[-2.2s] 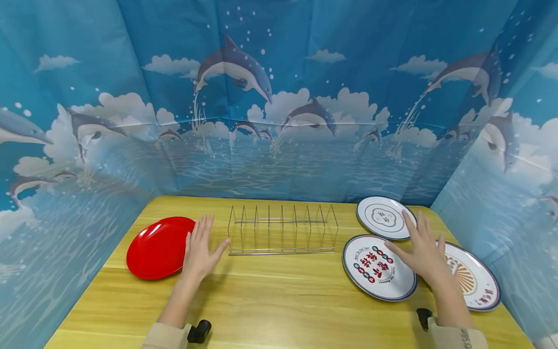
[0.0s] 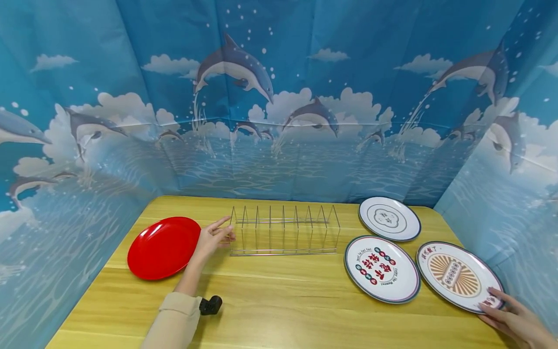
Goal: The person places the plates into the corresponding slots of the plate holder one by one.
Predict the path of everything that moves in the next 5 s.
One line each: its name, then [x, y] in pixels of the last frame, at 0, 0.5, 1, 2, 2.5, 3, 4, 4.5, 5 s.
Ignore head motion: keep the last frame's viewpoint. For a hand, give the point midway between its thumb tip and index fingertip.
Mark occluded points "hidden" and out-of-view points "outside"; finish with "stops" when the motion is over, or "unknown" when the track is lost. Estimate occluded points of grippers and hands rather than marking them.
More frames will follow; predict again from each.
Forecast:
white plate with orange sunburst pattern: [459, 277] [461, 276] [464, 276] [383, 203] [305, 203] [267, 206] [252, 217] stops

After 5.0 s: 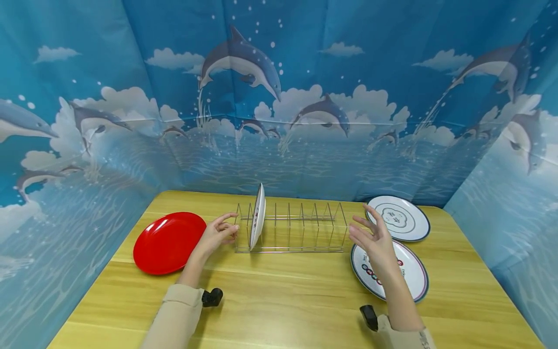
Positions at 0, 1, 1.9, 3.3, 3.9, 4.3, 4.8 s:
white plate with red characters and colored circles: [390, 269] [390, 269] [388, 267] [378, 214] [304, 207] [283, 205] [273, 210]
right hand: [366, 216] [439, 266] [420, 277] [421, 213] [334, 198] [303, 197] [283, 204]

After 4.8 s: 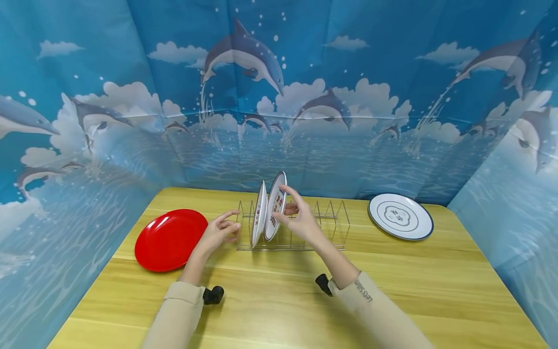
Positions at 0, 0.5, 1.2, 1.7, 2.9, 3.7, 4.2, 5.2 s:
white plate with black floral emblem: [400, 216] [400, 216] [400, 216] [400, 216] [400, 216] [399, 220] [386, 190] [302, 204]
right hand: [285, 200] [278, 210] [372, 183] [443, 212] [424, 232] [432, 225] [427, 196] [324, 199]

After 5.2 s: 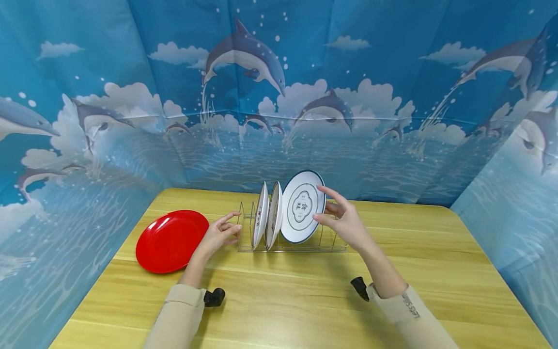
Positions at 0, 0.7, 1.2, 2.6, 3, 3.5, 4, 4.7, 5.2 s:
white plate with black floral emblem: [303, 207] [289, 215] stops
red plate: [173, 241] [173, 241] [173, 241] [173, 241] [173, 241] [173, 241] [174, 241] [182, 223] [199, 205]
left hand: [249, 220] [249, 220] [249, 220] [135, 251] [135, 259] [146, 257] [154, 256] [160, 239] [177, 222]
right hand: [325, 201] [300, 210] [298, 211] [234, 250] [225, 241] [218, 239] [209, 243] [211, 230] [227, 207]

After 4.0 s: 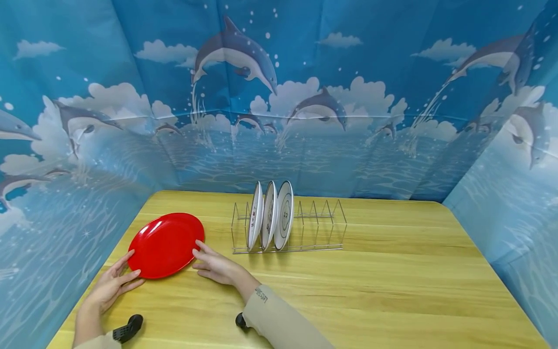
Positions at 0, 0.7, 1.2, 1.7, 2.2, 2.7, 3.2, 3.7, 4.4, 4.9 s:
red plate: [167, 245] [174, 227] [191, 208] [227, 184] [311, 156] [350, 175] [325, 199] [310, 199] [299, 211] [299, 211]
left hand: [146, 260] [152, 243] [169, 225] [199, 212] [237, 221] [244, 219] stops
right hand: [203, 246] [205, 233] [220, 209] [257, 189] [344, 172] [381, 186] [353, 201] [326, 200] [308, 213] [321, 207]

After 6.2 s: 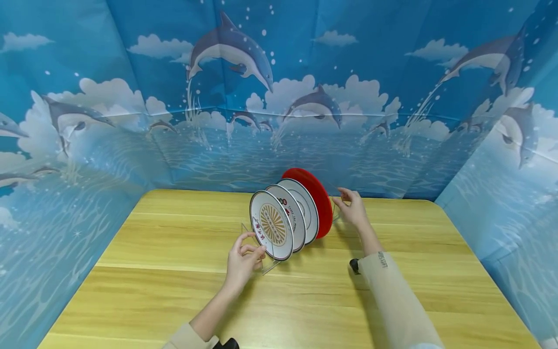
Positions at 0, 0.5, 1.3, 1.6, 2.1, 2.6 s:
white plate with orange sunburst pattern: [271, 225] [273, 225] [273, 225] [273, 225] [276, 231] [291, 239]
white plate with black floral emblem: [305, 207] [307, 207] [307, 207] [307, 207] [305, 202] [300, 196]
red plate: [319, 199] [321, 200] [321, 200] [321, 200] [316, 192] [304, 183]
metal wire plate rack: [292, 245] [294, 247] [294, 247] [296, 247] [295, 249] [294, 261]
left hand: [268, 240] [253, 224] [261, 222] [263, 223] [265, 234] [284, 251]
right hand: [344, 194] [352, 188] [276, 242] [273, 244] [281, 252] [306, 260]

